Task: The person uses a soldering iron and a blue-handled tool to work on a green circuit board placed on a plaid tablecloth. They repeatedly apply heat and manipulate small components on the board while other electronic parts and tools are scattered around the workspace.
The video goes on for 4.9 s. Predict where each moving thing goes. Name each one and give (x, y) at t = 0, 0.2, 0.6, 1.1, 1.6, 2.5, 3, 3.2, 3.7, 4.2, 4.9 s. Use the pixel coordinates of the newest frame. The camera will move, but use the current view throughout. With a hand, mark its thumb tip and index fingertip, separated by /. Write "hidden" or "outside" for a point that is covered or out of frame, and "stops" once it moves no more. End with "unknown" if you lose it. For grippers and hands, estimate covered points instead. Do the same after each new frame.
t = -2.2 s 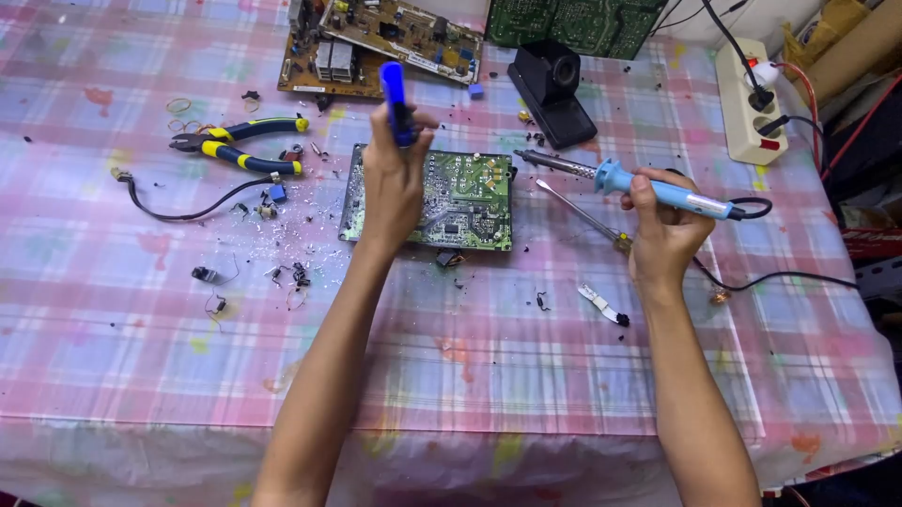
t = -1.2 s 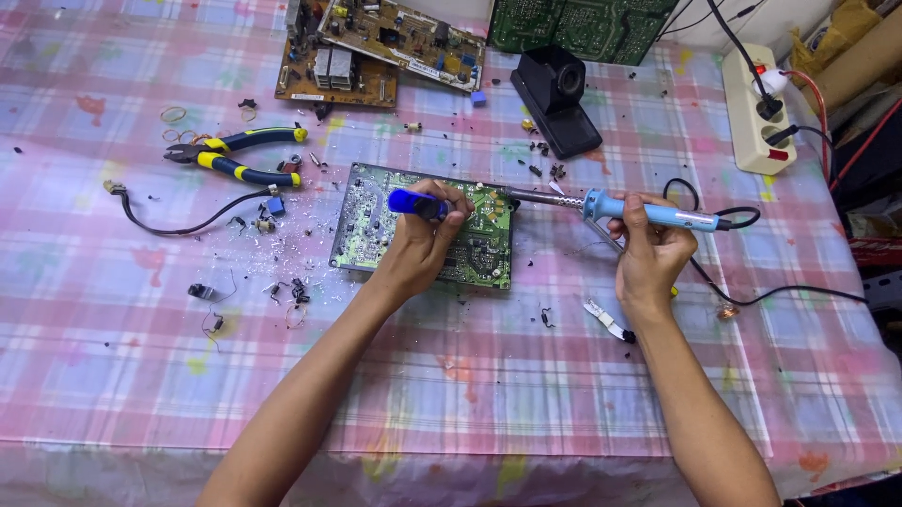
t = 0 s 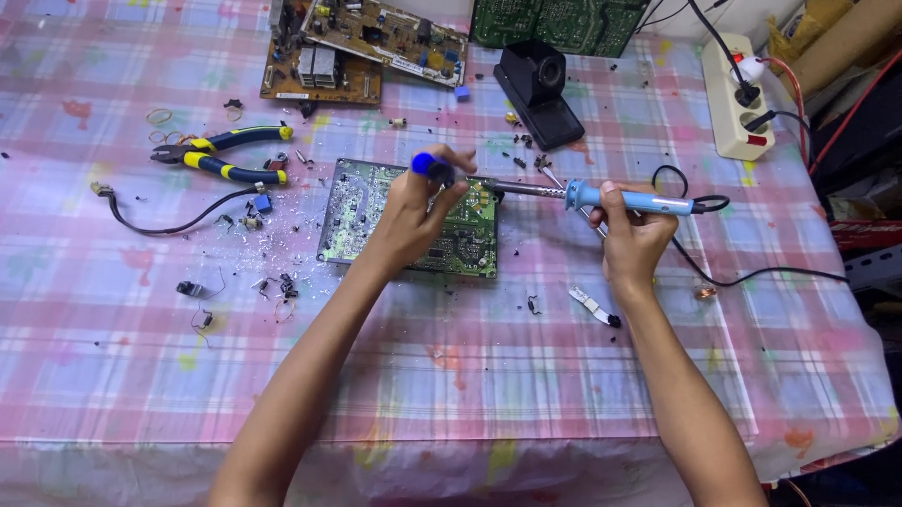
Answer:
light blue soldering iron: (588, 196) (587, 195) (587, 194) (587, 195) (593, 191) (583, 212) (581, 213) (582, 213) (572, 213) (594, 180) (589, 187)
left hand: (471, 184)/(460, 164) (475, 176)/(463, 159) (465, 182)/(450, 164) (476, 195)/(457, 176) (459, 182)/(442, 165) stops
right hand: (604, 181)/(607, 188) (603, 182)/(605, 188) (603, 181)/(606, 188) (608, 185)/(610, 189) (612, 179)/(612, 187) (604, 203)/(603, 208) (602, 202)/(599, 206) (604, 205)/(600, 206) (593, 202)/(590, 208) (614, 161)/(608, 170) (608, 165)/(606, 174)

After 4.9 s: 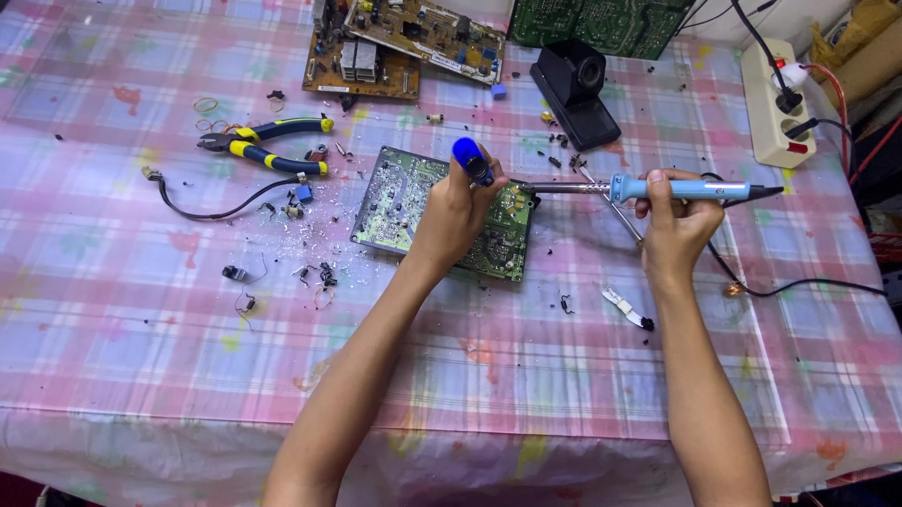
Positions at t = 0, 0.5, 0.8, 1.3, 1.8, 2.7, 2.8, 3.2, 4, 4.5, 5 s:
light blue soldering iron: (631, 189) (617, 198) (610, 202) (611, 203) (610, 203) (600, 153) (590, 144) (576, 138) (597, 129) (593, 142) (582, 134)
left hand: (505, 180)/(488, 164) (501, 184)/(484, 153) (502, 183)/(484, 154) (501, 183)/(485, 159) (501, 182)/(486, 161) (492, 178)/(477, 147) (493, 180)/(476, 147) (495, 174)/(478, 157) (506, 182)/(490, 165) (487, 172)/(472, 156) (497, 179)/(481, 163)
right hand: (653, 167)/(650, 177) (636, 187)/(639, 195) (630, 193)/(634, 197) (631, 194)/(636, 197) (630, 194)/(634, 197) (613, 127)/(619, 144) (600, 112)/(604, 131) (578, 120)/(585, 119) (597, 111)/(614, 101) (595, 144)/(604, 124) (586, 109)/(599, 107)

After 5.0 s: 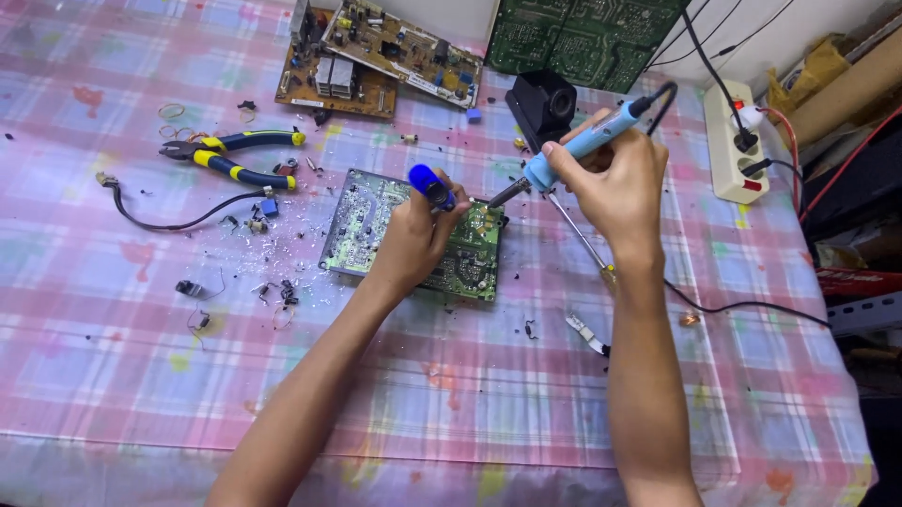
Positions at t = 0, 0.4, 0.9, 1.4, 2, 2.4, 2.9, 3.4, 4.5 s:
light blue soldering iron: (547, 168) (552, 180) (600, 214) (594, 214) (596, 213) (597, 213) (599, 215) (604, 214) (606, 213)
blue desoldering pump: (440, 194) (434, 191) (432, 190) (451, 205) (466, 171) (452, 185) (452, 187) (450, 188) (516, 140)
left hand: (464, 206)/(448, 189) (461, 203)/(444, 186) (461, 201)/(444, 185) (478, 217)/(464, 199) (480, 184)/(477, 154) (467, 195)/(456, 174) (464, 197)/(454, 175) (461, 198)/(451, 175) (528, 158)/(521, 131)
right hand: (551, 144)/(563, 143) (561, 160)/(574, 163) (622, 200)/(622, 211) (616, 194)/(616, 213) (617, 197)/(620, 205) (617, 197)/(618, 206) (617, 201)/(616, 215) (625, 199)/(622, 211) (629, 199)/(622, 202)

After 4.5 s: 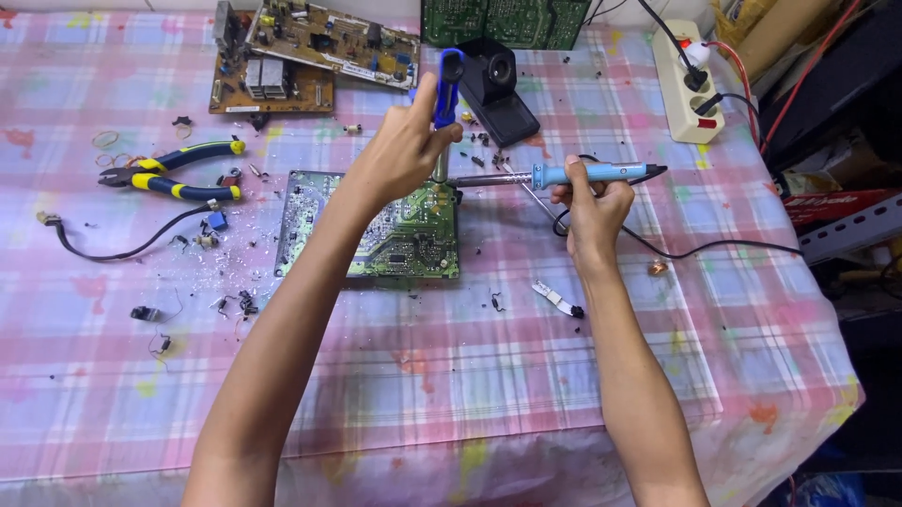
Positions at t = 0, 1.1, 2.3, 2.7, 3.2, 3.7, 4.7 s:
blue desoldering pump: (444, 113) (376, 193) (245, 193) (236, 202) (245, 200) (337, 193) (380, 167)
left hand: (459, 129)/(447, 103) (397, 202)/(376, 180) (180, 193)/(263, 196) (187, 186)/(203, 173) (219, 185)/(190, 195) (347, 178)/(345, 169) (406, 175)/(387, 156)

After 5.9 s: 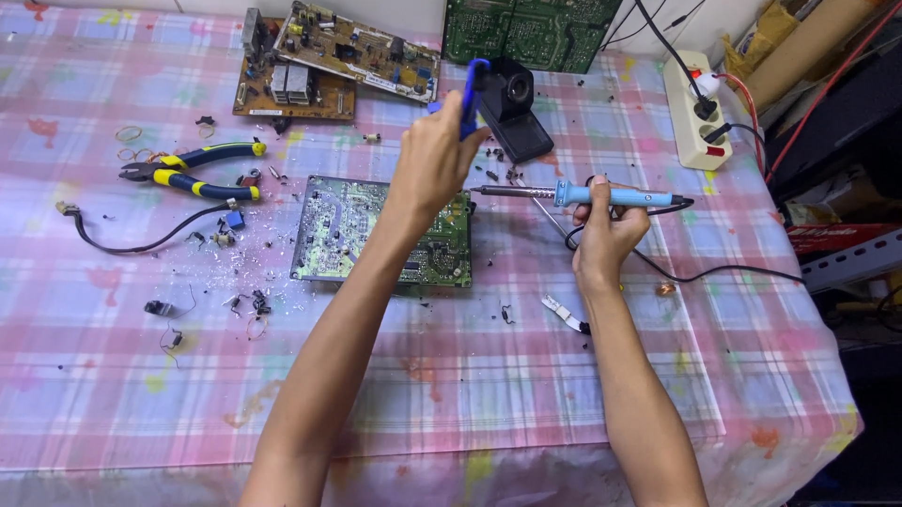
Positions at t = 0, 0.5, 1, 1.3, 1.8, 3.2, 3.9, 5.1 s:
light blue soldering iron: (575, 194) (561, 197) (559, 197) (553, 195) (490, 157) (485, 133) (487, 135) (477, 136)
blue desoldering pump: (467, 120) (366, 196) (376, 200) (376, 198) (379, 199) (371, 196) (334, 230) (312, 233)
left hand: (480, 128)/(467, 118) (391, 195)/(374, 183) (404, 205)/(386, 189) (403, 204)/(385, 188) (404, 205)/(386, 188) (397, 205)/(381, 188) (381, 247)/(339, 222) (344, 226)/(304, 235)
right hand: (599, 176)/(592, 189) (583, 179)/(582, 191) (579, 180)/(579, 193) (575, 175)/(574, 190) (484, 142)/(500, 135) (475, 109)/(496, 114) (481, 111)/(492, 121) (477, 110)/(483, 122)

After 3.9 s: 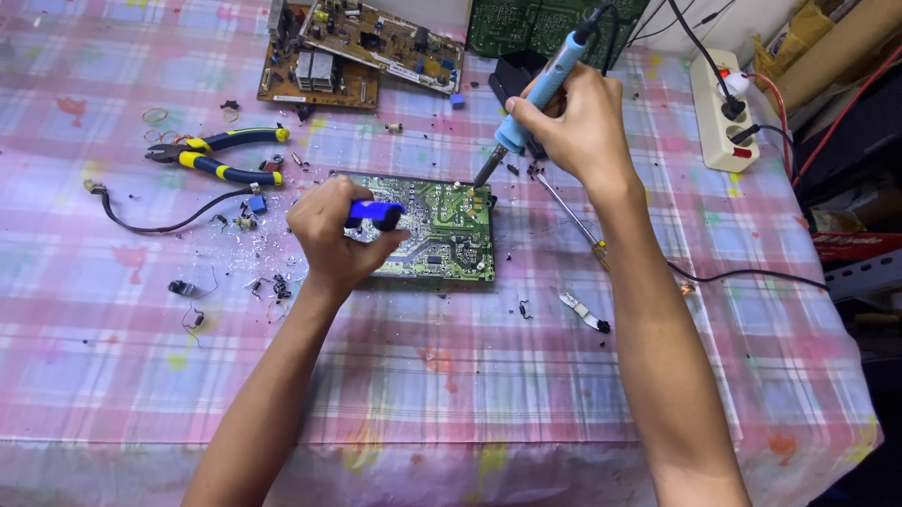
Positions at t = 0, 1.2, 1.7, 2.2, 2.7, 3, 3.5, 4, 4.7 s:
light blue soldering iron: (519, 125) (509, 126) (498, 128) (526, 129) (581, 189) (584, 192) (593, 189) stops
blue desoldering pump: (364, 214) (344, 216) (371, 209) (415, 187) (437, 149) (429, 159) (426, 161) (468, 162) (463, 153)
left hand: (410, 233)/(368, 207) (375, 211)/(336, 218) (402, 209)/(384, 190) (433, 200)/(421, 177) (458, 160)/(449, 142) (452, 169)/(441, 149) (450, 170)/(438, 152) (483, 182)/(483, 162) (480, 171)/(479, 147)
right hand: (514, 101)/(524, 112) (509, 100)/(515, 112) (498, 118)/(497, 121) (533, 107)/(525, 113) (596, 179)/(596, 182) (597, 179)/(597, 186) (609, 178)/(609, 183) stops

